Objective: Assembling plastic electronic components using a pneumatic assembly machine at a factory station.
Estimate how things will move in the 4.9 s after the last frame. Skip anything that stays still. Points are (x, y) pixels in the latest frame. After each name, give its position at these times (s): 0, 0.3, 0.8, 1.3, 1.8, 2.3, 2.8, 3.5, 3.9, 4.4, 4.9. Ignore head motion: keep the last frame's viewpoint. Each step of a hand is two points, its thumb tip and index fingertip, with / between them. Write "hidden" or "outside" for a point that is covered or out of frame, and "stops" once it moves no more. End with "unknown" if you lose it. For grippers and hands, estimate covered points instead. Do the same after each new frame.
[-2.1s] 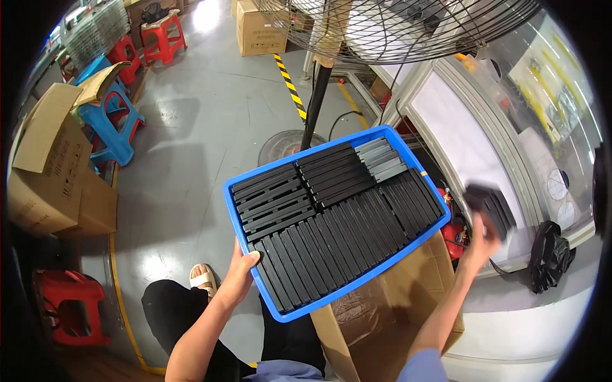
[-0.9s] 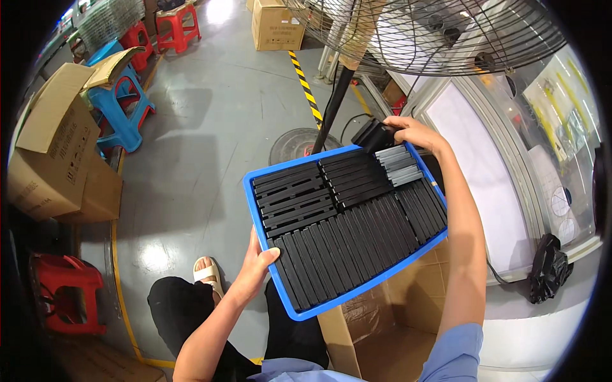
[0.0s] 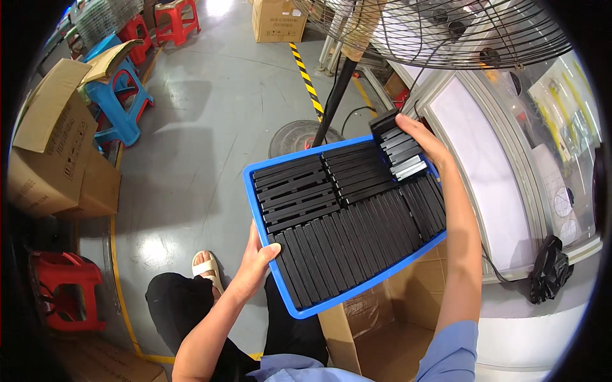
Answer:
blue plastic tray of black parts: (346, 221) (350, 221) (345, 220) (330, 201) (331, 181) (321, 174) (318, 177) (308, 178) (310, 178) (307, 168) (314, 172)
small stack of black plastic panels: (397, 139) (398, 147) (398, 152) (377, 132) (372, 114) (363, 106) (358, 102) (351, 96) (356, 97) (353, 94) (359, 100)
thick stack of black plastic panels: hidden hidden hidden hidden (301, 254) (306, 245) (316, 237) hidden hidden (310, 231) (302, 236)
left hand: (280, 246)/(269, 212) (282, 245)/(270, 210) (275, 246)/(265, 212) (242, 218)/(255, 215) (238, 200)/(246, 195) (221, 196)/(229, 190) (215, 196)/(221, 189) (197, 197)/(207, 192) (206, 197)/(210, 188) (207, 199)/(210, 185) (216, 195)/(219, 187)
right hand: (399, 115)/(390, 127) (400, 125)/(400, 128) (393, 134)/(389, 134) (479, 143)/(473, 140) (304, 262)/(312, 261) (307, 249)/(313, 248) (344, 224)/(346, 226) (348, 214)/(361, 219) (338, 222)/(350, 222) (327, 219)/(335, 220) (314, 227)/(333, 220)

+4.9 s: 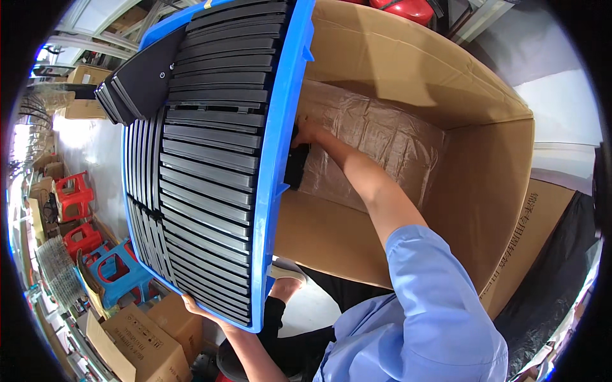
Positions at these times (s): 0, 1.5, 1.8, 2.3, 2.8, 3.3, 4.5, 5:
blue plastic tray of black parts: (206, 158) (218, 147) (225, 136) (226, 158) (236, 171) (231, 182) (240, 182) (238, 183)
small stack of black plastic panels: (137, 84) (149, 68) (156, 57) (156, 74) (167, 83) (169, 82) (163, 86) (161, 85)
thick stack of black plastic panels: (296, 160) (304, 174) (314, 167) (338, 139) (386, 88) (218, 147) (238, 134) (275, 104)
left hand: (180, 296)/(184, 270) (185, 281)/(192, 253) (184, 287)/(192, 260) (193, 294)/(204, 266) (211, 292)/(222, 260) (215, 282)/(225, 250) (218, 283)/(219, 249) (217, 281)/(218, 248)
right hand: (292, 145)/(300, 117) (287, 171)/(293, 152) (281, 173)/(280, 157) (288, 182)/(279, 169) (396, 104)/(384, 89) (290, 115)/(154, 104) (330, 142)/(215, 110) (301, 83)/(257, 19)

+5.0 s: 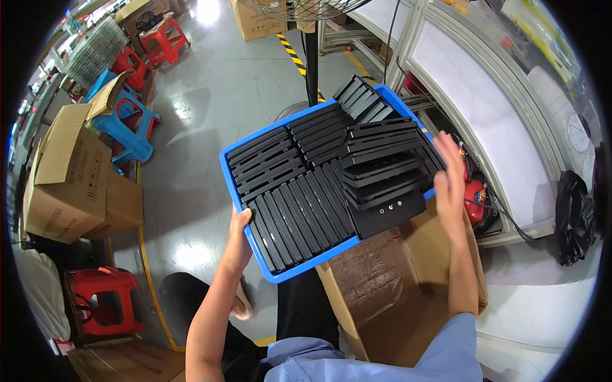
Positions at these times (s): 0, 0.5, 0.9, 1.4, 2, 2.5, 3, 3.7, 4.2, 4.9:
blue plastic tray of black parts: (325, 181) (329, 187) (327, 187) (339, 202) (254, 231) (72, 138) (75, 68) (98, 36) (112, 23) (105, 42)
small stack of black plastic panels: (361, 100) (366, 106) (370, 110) (397, 119) (348, 110) (152, 17) (119, 14) (121, 7) (123, 9) (116, 31)
thick stack of black plastic panels: (384, 172) (391, 182) (387, 185) (404, 202) (346, 250) (70, 110) (87, 48) (114, 18) (125, 10) (116, 27)
left hand: (245, 210)/(252, 197) (252, 207)/(255, 187) (251, 199)/(254, 177) (258, 206)/(256, 180) (116, 253)/(146, 220) (22, 202)/(48, 189) (26, 132)/(42, 137) (59, 69)/(65, 80) (79, 49)/(82, 62) (78, 62)/(80, 76)
right hand: (432, 176)/(435, 143) (447, 149)/(429, 155) (449, 160)/(436, 163) (472, 190)/(461, 193) (471, 200)/(445, 207) outside/(277, 41) outside/(169, 1) outside outside (139, 9)/(141, 16)

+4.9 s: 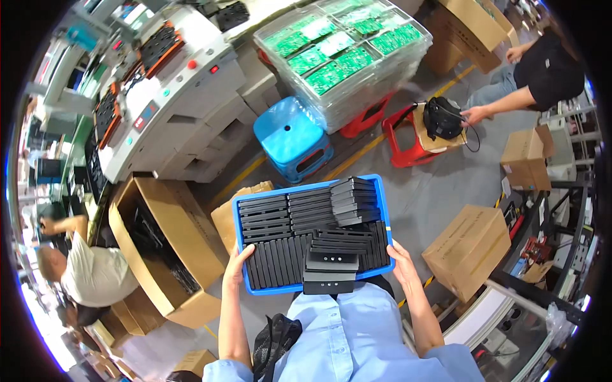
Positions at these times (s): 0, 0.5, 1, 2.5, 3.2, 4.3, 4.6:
blue plastic tray of black parts: (313, 235) (295, 184) (283, 168) (281, 139) (279, 136) (273, 128) (273, 128)
small stack of black plastic panels: (353, 201) (335, 153) (323, 148) (312, 138) (309, 136) (292, 127) (292, 127)
thick stack of black plastic panels: (334, 258) (312, 191) (293, 171) (268, 142) (265, 138) (261, 126) (273, 107)
left hand: (253, 248)/(249, 234) (237, 185)/(235, 176) (239, 159)/(237, 151) (254, 119)/(246, 110) (266, 151)/(256, 156) (275, 161)/(269, 154) (269, 173)/(262, 168)
right hand: (389, 247)/(384, 237) (360, 211)/(356, 204) (343, 207)/(342, 202) (311, 198)/(318, 191) (307, 187)/(308, 185) (268, 146)/(270, 121) (271, 116)/(274, 94)

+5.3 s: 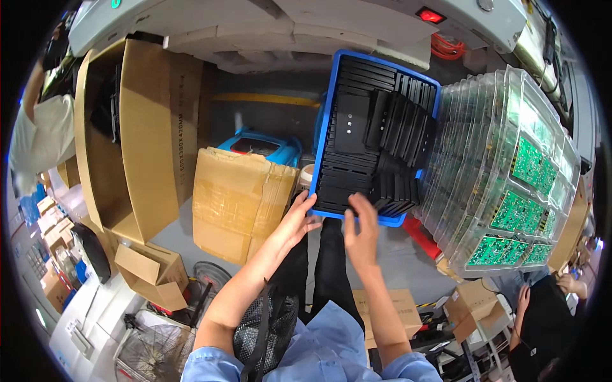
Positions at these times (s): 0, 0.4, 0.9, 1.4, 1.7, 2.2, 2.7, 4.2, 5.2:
blue plastic tray of black parts: (375, 138) (388, 140) stops
small stack of black plastic panels: (395, 191) (389, 208) (389, 208) (389, 208) (389, 208) (389, 208) (389, 208) hidden hidden
blue stool with taped cardboard seat: (241, 205) (241, 205) (241, 205) (251, 203) (274, 220) (273, 219) (270, 211) hidden hidden
left hand: (313, 194)/(314, 193) (306, 258)/(303, 247) (280, 307)/(274, 295) (204, 297)/(203, 290) (188, 292)/(186, 285) (175, 274)/(172, 263) (147, 244)/(147, 229) (179, 192)/(176, 177) (166, 169)/(162, 159)
right hand: (351, 213)/(354, 199) (319, 256)/(319, 251) (265, 268)/(276, 264) (278, 241)/(277, 234) (301, 256)/(302, 250) (279, 264)/(281, 263) (275, 179)/(278, 177) (258, 192)/(257, 188) (272, 189)/(273, 184)

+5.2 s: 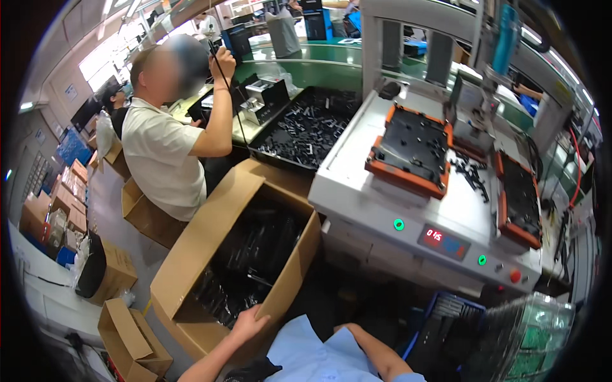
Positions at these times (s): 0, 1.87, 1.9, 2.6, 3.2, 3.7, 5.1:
left hand: (269, 318)/(265, 307) (273, 314)/(267, 306) (272, 314)/(266, 306) (270, 310)/(267, 302) (266, 312)/(264, 303) (278, 301)/(274, 288) (275, 283)/(274, 268)
right hand: (322, 366)/(322, 362) (310, 341)/(297, 322) (307, 341)/(295, 322) (291, 340)/(283, 326) (273, 345)/(272, 338) (404, 317)/(412, 312) (317, 293)/(321, 298)

